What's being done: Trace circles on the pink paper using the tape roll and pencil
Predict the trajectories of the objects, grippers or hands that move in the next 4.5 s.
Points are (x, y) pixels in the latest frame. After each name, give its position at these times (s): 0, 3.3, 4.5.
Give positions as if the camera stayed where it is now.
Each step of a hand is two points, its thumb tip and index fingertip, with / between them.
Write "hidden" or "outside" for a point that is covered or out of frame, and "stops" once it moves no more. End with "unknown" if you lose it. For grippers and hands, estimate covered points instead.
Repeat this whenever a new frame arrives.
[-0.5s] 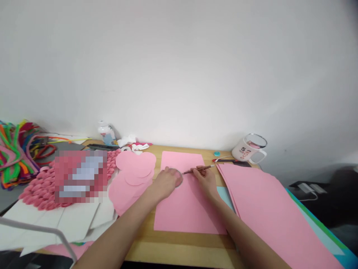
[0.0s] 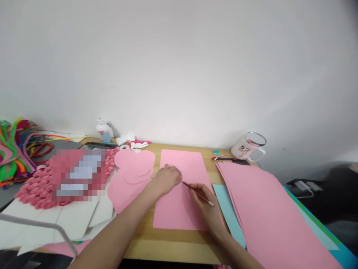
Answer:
tape roll: (174, 176) (175, 175) (190, 176)
red pencil: (198, 194) (187, 153) (209, 166)
left hand: (174, 180)/(178, 184) (173, 184)/(181, 179) (189, 191)/(192, 186)
right hand: (192, 190)/(190, 189) (185, 155)/(184, 154) (209, 165)/(210, 169)

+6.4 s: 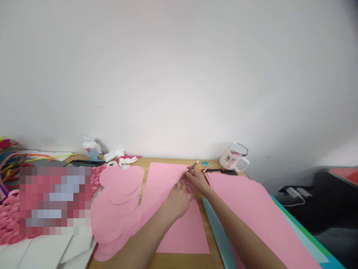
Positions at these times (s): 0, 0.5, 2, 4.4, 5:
red pencil: (190, 170) (203, 174) (200, 222) (173, 169) (190, 165)
right hand: (184, 173)/(188, 168) (196, 176)/(202, 172) (193, 218)/(186, 214) (175, 172)/(170, 169) (187, 167)/(186, 168)

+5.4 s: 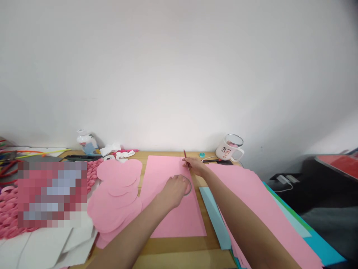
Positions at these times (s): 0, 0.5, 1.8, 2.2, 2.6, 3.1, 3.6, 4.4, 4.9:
tape roll: (182, 185) (186, 212) (183, 203) stops
red pencil: (187, 160) (187, 160) (184, 157) (184, 163) (186, 170) (186, 169) (181, 170) (197, 177) (214, 191)
left hand: (174, 196)/(184, 191) (185, 222)/(188, 220) (179, 216)/(191, 211) stops
right hand: (183, 160)/(183, 161) (183, 160)/(183, 161) (180, 156)/(181, 158) (180, 163)/(181, 166) (181, 169)/(183, 173) (182, 170)/(183, 173) (177, 174)/(177, 174) (192, 179)/(194, 181) (205, 190)/(209, 190)

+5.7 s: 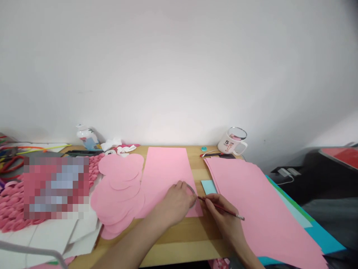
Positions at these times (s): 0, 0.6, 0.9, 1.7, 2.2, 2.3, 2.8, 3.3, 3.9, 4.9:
tape roll: (185, 195) (185, 196) (185, 196) (185, 197) (185, 197) (185, 197) (183, 196) (184, 197) (183, 196) (171, 197)
red pencil: (220, 208) (206, 240) (204, 237) (204, 243) (188, 243) (197, 245) (193, 166) (163, 182) (175, 167) (180, 164)
left hand: (183, 203)/(192, 201) (187, 198)/(193, 202) (187, 199)/(193, 201) (185, 199)/(194, 201) (184, 202)/(194, 201) (185, 200)/(193, 202) (184, 212)/(193, 197) (187, 214)/(196, 195) (188, 211)/(193, 196) (174, 208)/(176, 203)
right hand: (206, 199)/(206, 200) (193, 227)/(189, 223) (192, 228)/(189, 230) (194, 234)/(185, 227) (186, 233)/(172, 217) (192, 234)/(181, 221) (188, 171)/(190, 166) (168, 191)/(161, 190) (175, 173)/(172, 169) (180, 168)/(177, 168)

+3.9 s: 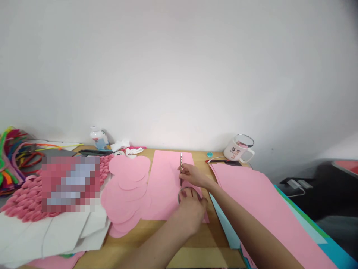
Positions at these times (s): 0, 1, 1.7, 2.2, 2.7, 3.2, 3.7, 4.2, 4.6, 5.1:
tape roll: (189, 200) (177, 200) (170, 197) stops
red pencil: (181, 170) (186, 168) (189, 168) (188, 168) (188, 169) (188, 169) (172, 164) (160, 171) (174, 167) (194, 174)
left hand: (194, 215)/(199, 201) (179, 211)/(182, 207) (171, 208)/(172, 205) (166, 207)/(167, 206) (166, 206)/(168, 204) (170, 205)/(172, 202) (172, 206)/(178, 193) (171, 208)/(177, 194) (165, 213)/(176, 197) (164, 207)/(175, 200)
right hand: (181, 176)/(178, 172) (185, 171)/(183, 172) (190, 172)/(187, 172) (189, 172)/(186, 172) (189, 173)/(186, 173) (189, 173)/(186, 173) (169, 168)/(170, 167) (159, 177)/(159, 174) (171, 173)/(171, 170) (184, 179)/(189, 180)

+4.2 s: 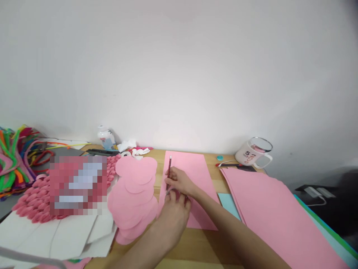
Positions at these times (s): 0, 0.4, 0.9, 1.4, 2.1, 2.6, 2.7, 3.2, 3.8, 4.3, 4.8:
red pencil: (168, 173) (182, 170) (205, 179) (208, 192) (205, 242) (202, 246) (206, 245) (210, 245) (170, 249) (204, 248) (186, 166)
left hand: (179, 214)/(186, 199) (174, 219)/(185, 203) (172, 214)/(184, 206) (175, 207)/(186, 205) (177, 206)/(183, 207) (179, 207)/(183, 205) (179, 207)/(184, 205) (179, 207)/(184, 205) (173, 213)/(184, 206) (178, 207)/(185, 205) unknown
right hand: (167, 180)/(167, 177) (179, 176)/(180, 173) (194, 184)/(199, 185) (195, 191)/(196, 194) (188, 232)/(186, 233) (190, 237)/(181, 237) (193, 237)/(185, 237) (198, 237)/(187, 233) (172, 230)/(162, 221) (194, 233)/(186, 232) (180, 170)/(182, 168)

